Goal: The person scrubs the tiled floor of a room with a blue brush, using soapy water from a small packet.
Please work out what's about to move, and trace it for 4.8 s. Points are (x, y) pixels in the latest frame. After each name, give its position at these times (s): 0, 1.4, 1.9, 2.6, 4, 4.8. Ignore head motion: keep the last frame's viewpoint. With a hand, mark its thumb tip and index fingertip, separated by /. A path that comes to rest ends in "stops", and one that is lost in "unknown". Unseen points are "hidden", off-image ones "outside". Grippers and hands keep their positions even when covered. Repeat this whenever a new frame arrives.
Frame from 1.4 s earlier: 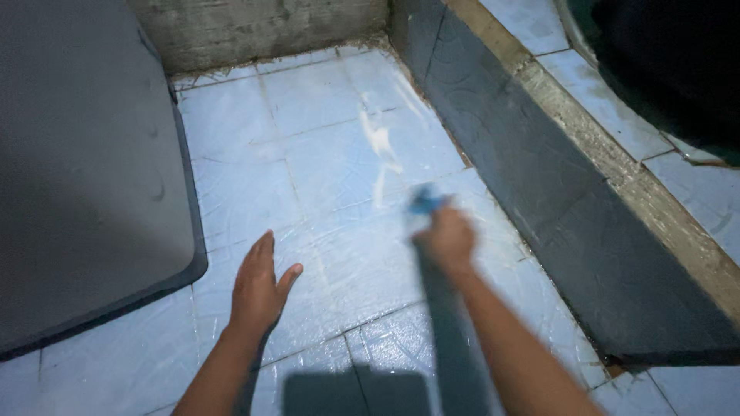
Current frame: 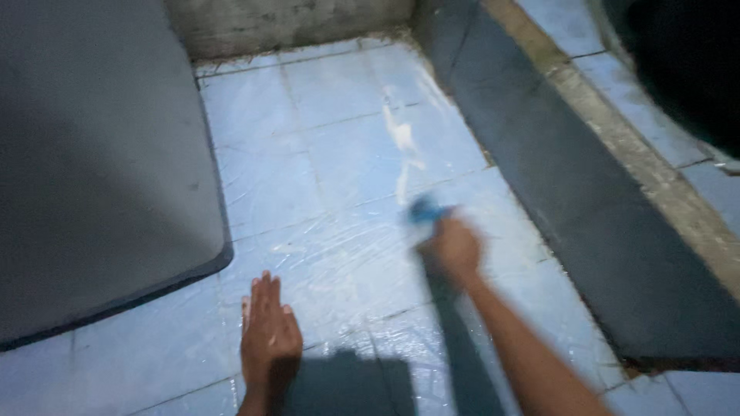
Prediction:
blue scrub brush: (429, 218) (523, 297) (478, 365) (589, 330) (634, 383) outside
left hand: (285, 309)/(273, 281) (302, 318)/(289, 285) (361, 321)/(348, 286) (413, 330)/(405, 291) (468, 341)/(462, 298) outside/(709, 404)
right hand: (418, 252)/(438, 237) (500, 322)/(536, 314) (472, 395)/(508, 360) (557, 348)/(607, 344) (610, 400)/(665, 385) outside

